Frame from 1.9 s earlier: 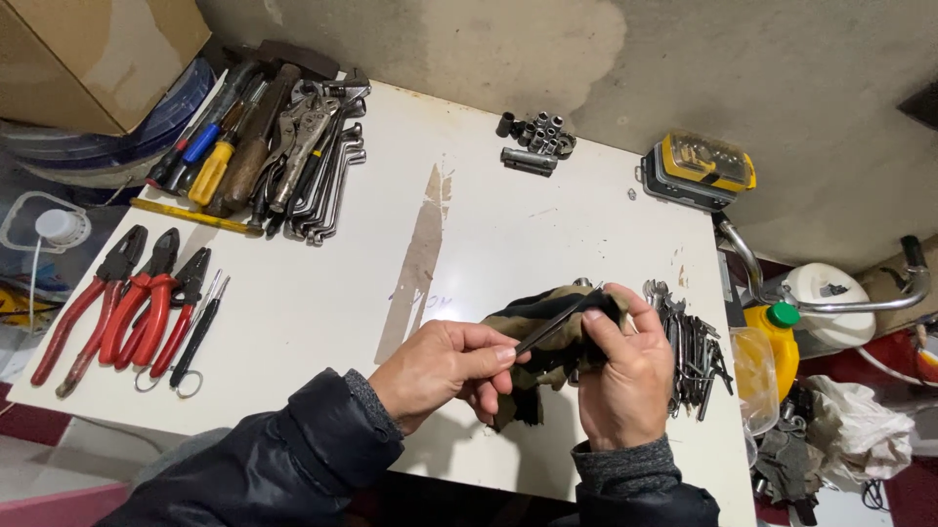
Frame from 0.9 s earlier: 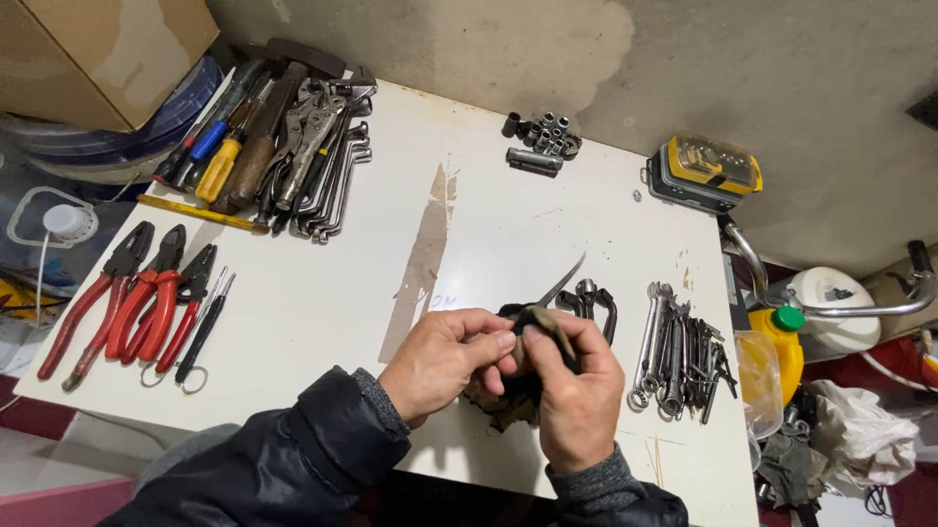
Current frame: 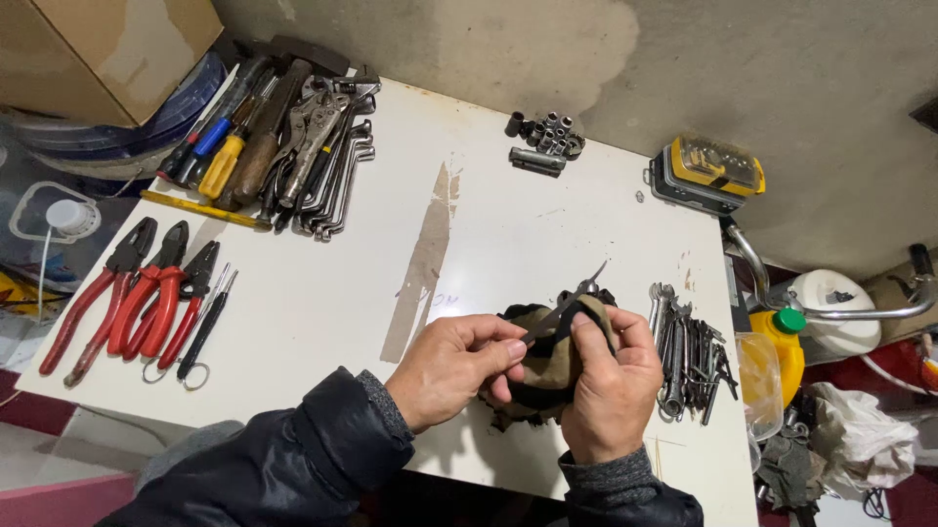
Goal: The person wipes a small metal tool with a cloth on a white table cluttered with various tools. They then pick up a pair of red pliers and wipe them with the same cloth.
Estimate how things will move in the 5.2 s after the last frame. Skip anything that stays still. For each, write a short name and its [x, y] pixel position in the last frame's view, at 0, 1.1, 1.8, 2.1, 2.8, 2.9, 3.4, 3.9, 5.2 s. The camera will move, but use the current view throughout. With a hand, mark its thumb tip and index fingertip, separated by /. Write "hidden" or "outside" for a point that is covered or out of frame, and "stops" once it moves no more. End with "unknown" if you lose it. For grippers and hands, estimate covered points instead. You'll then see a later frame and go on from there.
dark metal tweezers: [557, 312] [560, 321] [549, 320] [551, 323] [515, 284] [534, 294] [563, 311] [535, 339] [526, 318]
camouflage cloth: [545, 356] [536, 377] [513, 387] [520, 391] [561, 354] [560, 359] [523, 366] [558, 333] [523, 350]
left hand: [521, 347]/[532, 344] [523, 348]/[532, 351] [509, 348]/[524, 348] [508, 345]/[518, 353] [490, 317]/[495, 323] [502, 331]/[508, 334] [515, 349]/[518, 366] [499, 363]/[513, 371] [501, 353]/[506, 362]
right hand: [583, 317]/[594, 314] [566, 329]/[574, 329] [523, 355]/[525, 351] [526, 358]/[528, 357] [652, 316]/[656, 312] [639, 313]/[627, 308] [532, 338]/[541, 320] [642, 291]/[654, 274] [544, 347]/[555, 326]

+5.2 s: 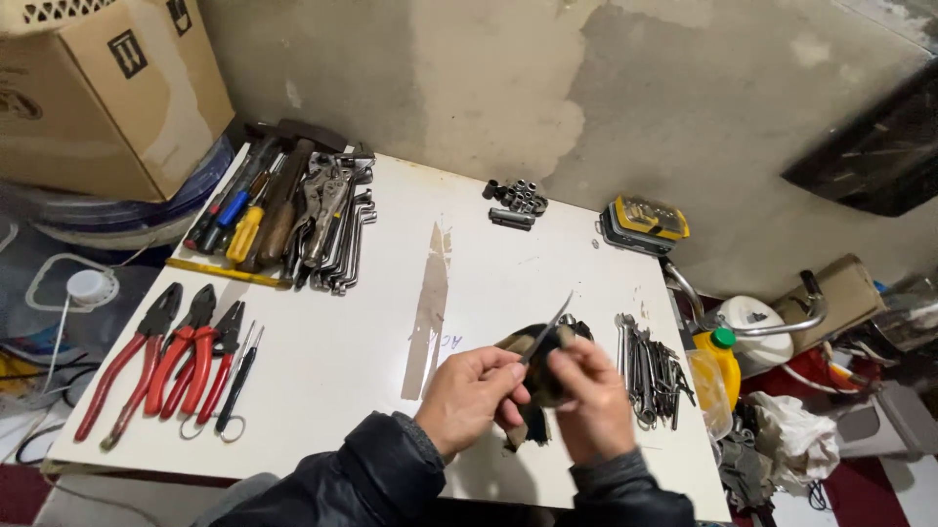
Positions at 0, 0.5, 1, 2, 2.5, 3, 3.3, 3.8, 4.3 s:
dark metal tweezers: [541, 338] [549, 362] [558, 326] [560, 339] [564, 358] [558, 328] [550, 362] [556, 368] [562, 373]
camouflage cloth: [538, 366] [543, 354] [543, 366] [557, 358] [561, 353] [537, 364] [550, 363] [542, 371] [572, 367]
left hand: [524, 368]/[528, 375] [539, 383]/[540, 392] [545, 366]/[544, 386] [536, 361]/[548, 360] [548, 376]/[555, 395] [529, 363]/[540, 373] [535, 374]/[549, 381] [536, 384]/[541, 394] [544, 386]/[554, 404]
right hand: [555, 361]/[561, 344] [588, 315]/[595, 304] [547, 355]/[549, 341] [583, 340]/[581, 323] [600, 326]/[606, 317] [551, 354]/[558, 341] [575, 338]/[582, 326] [551, 361]/[547, 344] [617, 334]/[630, 323]

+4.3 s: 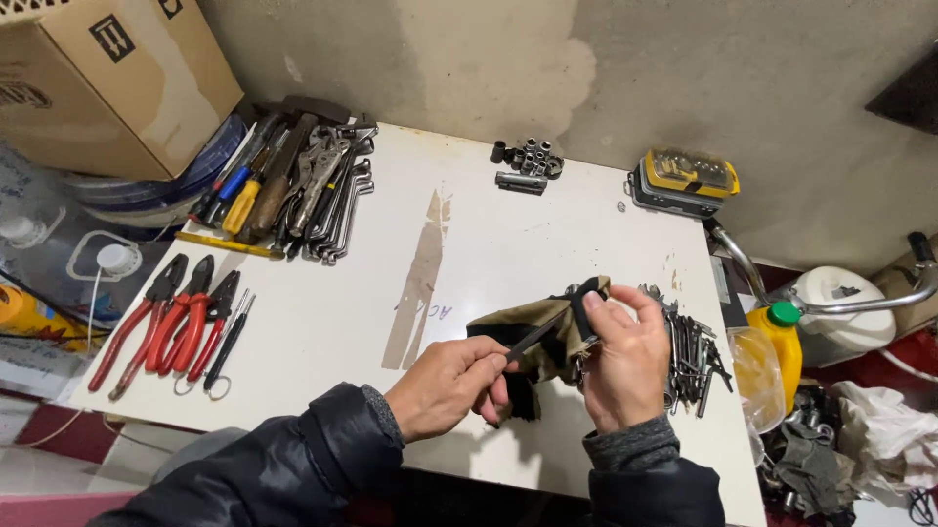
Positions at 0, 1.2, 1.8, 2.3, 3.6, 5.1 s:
dark metal tweezers: [526, 343] [523, 297] [504, 315] [505, 331] [502, 310] [512, 314]
camouflage cloth: [542, 337] [503, 342] [528, 323] [516, 325] [515, 330] [530, 324]
left hand: [501, 356]/[517, 376] [487, 338]/[488, 360] [480, 331]/[495, 348] [494, 340]/[506, 359] [483, 333]/[492, 348] [489, 346]/[492, 355]
right hand: [593, 298]/[615, 287] [497, 327]/[504, 319] [570, 303]/[569, 280] [542, 299]/[547, 285] [549, 317]/[547, 301] [581, 302]/[581, 291]

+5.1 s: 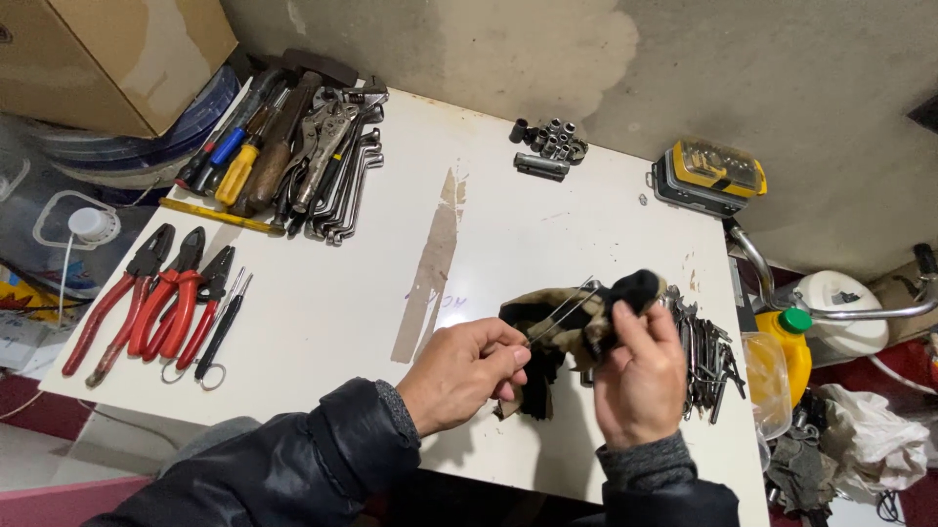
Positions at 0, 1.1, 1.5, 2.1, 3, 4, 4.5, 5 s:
dark metal tweezers: [551, 321] [552, 327] [552, 329] [549, 337] [521, 346] [539, 345] [528, 349] [537, 342]
camouflage cloth: [564, 329] [538, 344] [568, 323] [559, 323] [535, 373] [550, 337] [535, 339] [551, 337]
left hand: [524, 353]/[527, 363] [531, 360]/[536, 362] [525, 364]/[531, 372] [531, 367]/[537, 380] [490, 337]/[514, 332] [519, 363]/[529, 375] [523, 360]/[525, 386] [517, 361]/[528, 374]
right hand: [624, 310]/[623, 297] [559, 329]/[561, 303] [636, 298]/[647, 289] [608, 302]/[611, 288] [546, 369]/[534, 354] [584, 305]/[608, 275] [552, 323]/[559, 306] [588, 306]/[587, 288]

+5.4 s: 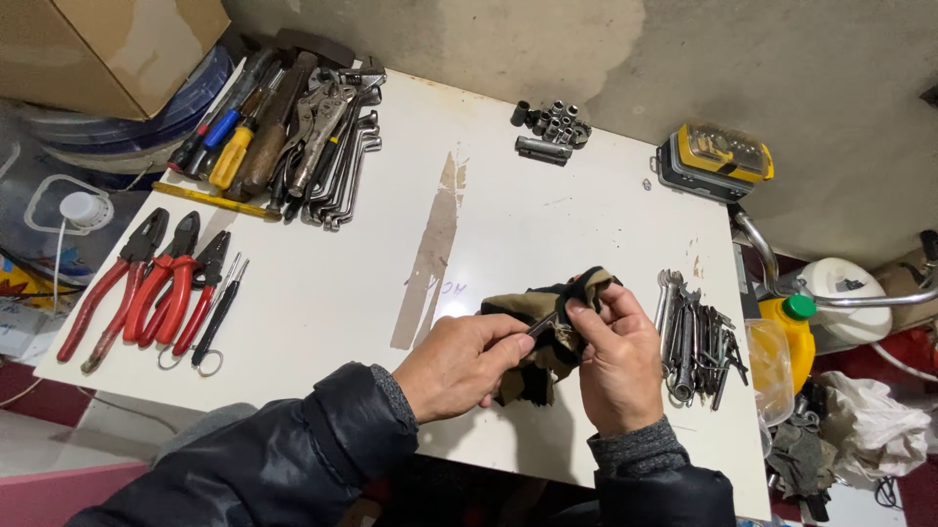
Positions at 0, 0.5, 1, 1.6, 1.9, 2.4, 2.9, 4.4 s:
dark metal tweezers: [536, 328] [535, 317] [536, 338] [508, 340] [522, 335] [492, 339] [520, 291] [531, 320]
camouflage cloth: [545, 329] [551, 329] [545, 338] [526, 347] [538, 350] [526, 351] [567, 332] [596, 302]
left hand: [526, 339]/[536, 341] [506, 332]/[512, 354] [527, 349]/[517, 376] [496, 331]/[499, 337] [502, 329]/[505, 339] [460, 324]/[472, 333] [503, 320]/[509, 332] [519, 340]/[518, 368]
right hand: [568, 302]/[578, 279] [597, 288]/[590, 286] [575, 306]/[584, 293] [546, 353]/[526, 332] [564, 340]/[549, 341] [541, 369]/[540, 378] [611, 282]/[591, 288] [609, 277]/[605, 251]

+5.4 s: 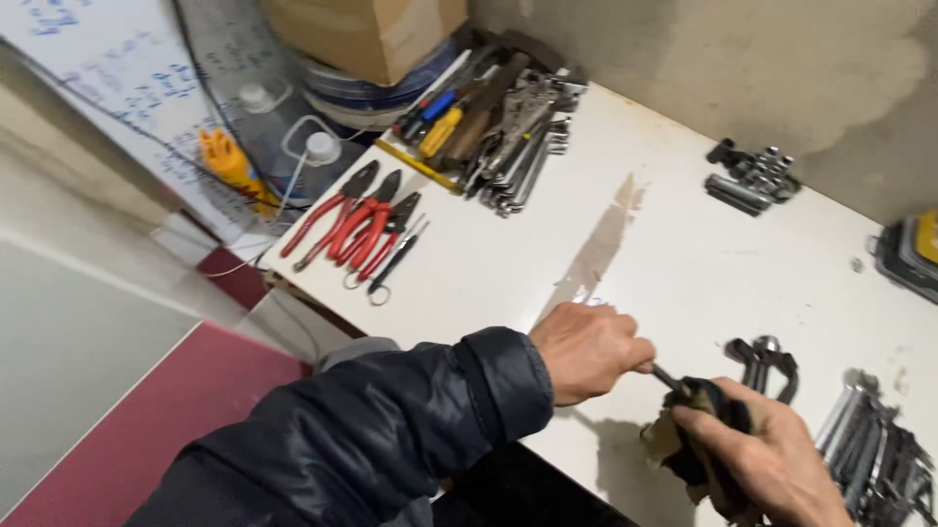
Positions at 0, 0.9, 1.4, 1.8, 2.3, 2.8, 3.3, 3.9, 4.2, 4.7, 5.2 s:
dark metal tweezers: [663, 376] [520, 229] [406, 243] [407, 242] [407, 242] [400, 253] stops
camouflage cloth: [696, 432] [649, 416] [633, 425] [632, 421] [631, 422] [629, 422] [636, 409] [626, 407] stops
left hand: [641, 361]/[643, 359] [522, 252]/[517, 247] [387, 254]/[383, 254] [385, 251]/[387, 248] [375, 241]/[386, 243] [371, 217]/[387, 215] [365, 175]/[376, 174] [390, 232]/[358, 216] stops
right hand: [675, 406]/[673, 409] [632, 427]/[646, 388] [616, 432]/[628, 399] [614, 429]/[629, 400] [614, 431]/[629, 401] [611, 430]/[626, 402] [623, 417]/[638, 385] [612, 423]/[623, 376] stops

